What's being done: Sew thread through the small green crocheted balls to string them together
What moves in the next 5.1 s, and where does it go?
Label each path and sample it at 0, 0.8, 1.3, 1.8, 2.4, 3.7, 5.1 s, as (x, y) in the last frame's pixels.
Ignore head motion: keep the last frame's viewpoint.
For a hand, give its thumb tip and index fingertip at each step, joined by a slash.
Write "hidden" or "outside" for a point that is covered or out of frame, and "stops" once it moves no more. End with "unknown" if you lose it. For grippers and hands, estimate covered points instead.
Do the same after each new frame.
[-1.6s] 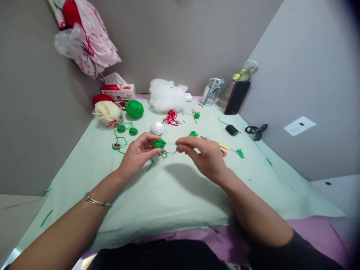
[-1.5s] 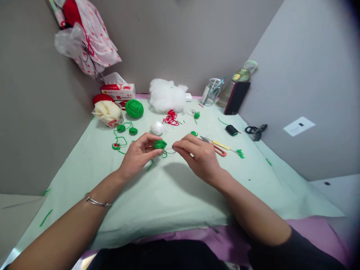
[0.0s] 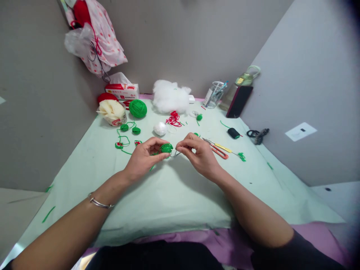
small green crocheted ball: (166, 149) (167, 150) (161, 149) (151, 141) (152, 152) (162, 151) (124, 127)
orange thread snips: (217, 151) (217, 151) (217, 151) (217, 151) (215, 150) (176, 150) (188, 179)
needle with dark thread: (175, 153) (173, 155) (170, 156) (223, 128) (184, 148) hidden (177, 148)
left hand: (171, 155)/(169, 146) (172, 156)/(170, 149) (165, 153)/(164, 149) (156, 144)/(151, 140) (160, 144)/(158, 150) (169, 158)/(174, 138) (137, 125)/(135, 121)
right hand: (178, 147)/(176, 151) (174, 151)/(172, 152) (176, 154)/(173, 157) (299, 107)/(293, 124) (211, 143)/(211, 144) (173, 153)/(177, 158) (188, 157)/(186, 161)

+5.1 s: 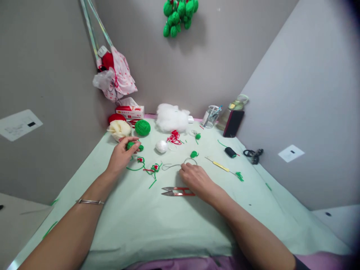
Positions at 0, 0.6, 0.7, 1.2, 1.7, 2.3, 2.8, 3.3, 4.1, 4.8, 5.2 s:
small green crocheted ball: (130, 145) (120, 154) stops
needle with dark thread: (177, 165) (184, 170) (186, 163) (193, 149) (195, 151) (171, 165) (170, 161) (164, 171) (170, 170) (171, 167) (177, 163)
left hand: (142, 143)/(140, 139) (182, 184)/(188, 174) (178, 174)/(179, 181) (156, 155)/(155, 160) (153, 157)/(152, 161) (168, 165)/(166, 172) (162, 160)/(162, 163) (163, 160)/(165, 161) (172, 172)/(172, 176) (167, 166)/(159, 168) (170, 169)/(166, 167)
right hand: (187, 174)/(185, 179) (187, 157)/(183, 158) (201, 145)/(197, 146) (241, 135)/(242, 135) (249, 141)/(250, 139) (169, 165)/(170, 170) (174, 162)/(174, 166) (164, 180)/(159, 180) (172, 168)/(170, 173) (171, 165)/(171, 168) (180, 156)/(179, 160)

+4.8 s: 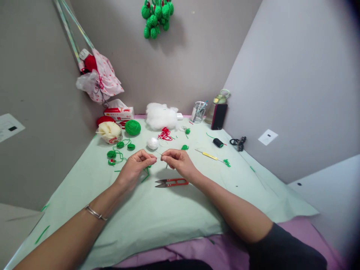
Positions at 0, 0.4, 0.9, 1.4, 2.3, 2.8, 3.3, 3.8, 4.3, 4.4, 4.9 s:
needle with dark thread: (162, 160) (167, 156) (153, 163) (161, 161) (165, 152) (161, 161) (160, 159) (160, 154) (174, 136) (173, 136) (166, 171)
left hand: (157, 159)/(150, 162) (160, 161)/(158, 160) (152, 153)/(150, 158) (161, 167)/(160, 170) (157, 157)/(153, 165) (162, 164)/(164, 166) (160, 161)/(155, 164) (151, 151)/(146, 150) (122, 139)/(119, 136) (124, 138)/(121, 136) (150, 198)/(156, 194)
right hand: (161, 157)/(162, 161) (169, 148)/(169, 152) (159, 169)/(156, 174) (165, 159)/(163, 163) (169, 151)/(168, 155) (162, 163)/(158, 165) (161, 160)/(161, 164) (166, 153)/(165, 158) (228, 120)/(228, 121) (227, 118)/(227, 119) (199, 121)/(199, 122)

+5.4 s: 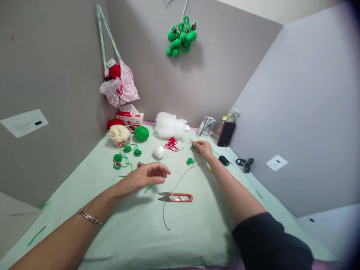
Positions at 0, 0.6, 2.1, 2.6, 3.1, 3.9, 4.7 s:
small green crocheted ball: (195, 145) (164, 167) (160, 164) (163, 167) stops
needle with dark thread: (177, 184) (177, 184) (168, 182) (170, 184) stops
left hand: (166, 179)/(169, 175) (164, 163)/(163, 166) (162, 162)/(161, 161) (149, 151)/(148, 151) (164, 167)/(164, 163) (167, 175)/(166, 168) (166, 171)/(165, 165)
right hand: (192, 139)/(192, 142) (169, 167)/(167, 168) (164, 175)/(161, 176) (165, 172)/(168, 176) (166, 173)/(167, 177) (168, 176)/(165, 171) (167, 176)/(169, 180)

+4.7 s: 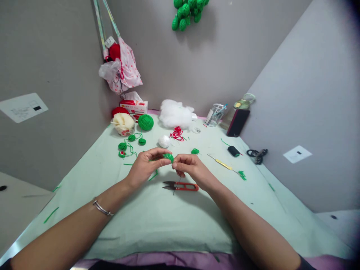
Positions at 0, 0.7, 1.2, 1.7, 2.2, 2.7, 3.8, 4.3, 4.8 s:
small green crocheted ball: (168, 157) (163, 153) (167, 159) (168, 157) (167, 158) (169, 160) (169, 159) (171, 165) (173, 170)
needle with dark thread: (177, 174) (173, 164) (176, 174) (176, 173) (177, 173) (178, 175) (181, 173) stops
left hand: (171, 160)/(170, 154) (168, 155)/(164, 150) (173, 163)/(168, 157) (173, 161)/(169, 155) (171, 161)/(169, 153) (174, 164)/(170, 156) (174, 161)/(170, 157) (177, 170)/(173, 163) (178, 176)/(168, 165)
right hand: (172, 165)/(174, 169) (173, 165)/(175, 169) (168, 164)/(172, 168) (170, 163)/(172, 164) (171, 163)/(172, 163) (171, 165)/(171, 165) (178, 156)/(176, 154) (173, 160)/(174, 164) (173, 165)/(174, 167)

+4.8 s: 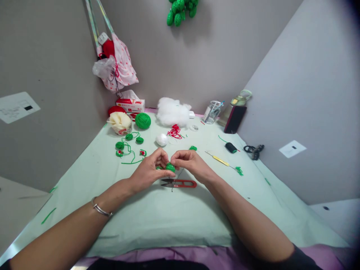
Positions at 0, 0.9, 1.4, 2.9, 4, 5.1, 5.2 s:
small green crocheted ball: (170, 167) (168, 159) (165, 156) (164, 151) (163, 153) (170, 164) (171, 163)
needle with dark thread: (178, 172) (175, 162) (202, 147) (176, 152) (175, 152) (175, 163) (176, 164)
left hand: (176, 173)/(166, 162) (170, 161)/(175, 157) (168, 157)/(169, 154) (165, 151)/(165, 146) (166, 156)/(162, 146) (175, 170)/(168, 162) (175, 169)/(168, 162)
right hand: (170, 162)/(171, 165) (176, 161)/(176, 171) (209, 132)/(212, 134) (175, 162)/(172, 167) (168, 162)/(167, 164) (170, 161)/(170, 163) (172, 157)/(173, 160)

